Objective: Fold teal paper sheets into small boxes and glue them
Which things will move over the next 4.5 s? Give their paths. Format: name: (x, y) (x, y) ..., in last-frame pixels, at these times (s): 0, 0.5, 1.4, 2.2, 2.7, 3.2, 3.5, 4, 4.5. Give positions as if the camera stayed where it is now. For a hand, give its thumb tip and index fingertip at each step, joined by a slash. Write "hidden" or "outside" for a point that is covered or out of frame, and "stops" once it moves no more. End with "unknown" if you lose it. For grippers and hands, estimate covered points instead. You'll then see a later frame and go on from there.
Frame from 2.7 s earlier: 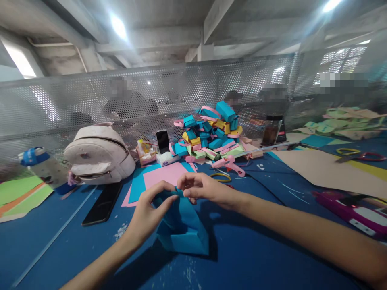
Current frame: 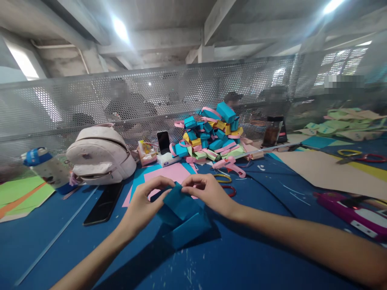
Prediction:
partly folded teal paper box: (183, 216) (185, 229) (187, 227) (190, 224) (189, 218) (190, 217) (191, 218) (191, 209) (187, 212)
left hand: (173, 189)/(175, 191) (174, 194)/(180, 195) (172, 193)/(178, 196) (177, 195)/(177, 195) (178, 193)/(175, 198) (177, 196)/(174, 195) (181, 195)/(177, 203) (153, 174)/(177, 176) (176, 188)/(175, 200)
right hand: (180, 189)/(181, 191) (178, 197)/(179, 197) (179, 194)/(182, 197) (179, 194)/(180, 196) (181, 192)/(183, 195) (180, 194)/(184, 196) (183, 195)/(185, 198) (188, 173)/(192, 176) (183, 180)/(188, 182)

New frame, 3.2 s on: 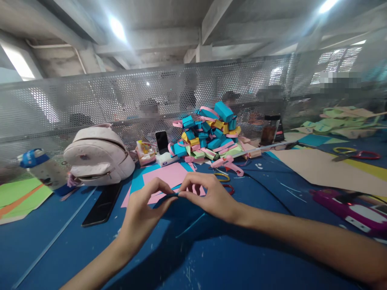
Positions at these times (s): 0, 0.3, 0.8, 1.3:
partly folded teal paper box: (187, 217) (189, 217) (189, 208) (185, 211)
left hand: (175, 196)/(172, 195) (179, 195)/(175, 203) (151, 174)/(175, 176) (174, 188)/(173, 200)
right hand: (178, 193)/(182, 196) (181, 194)/(183, 197) (186, 172)/(190, 175) (181, 180)/(186, 182)

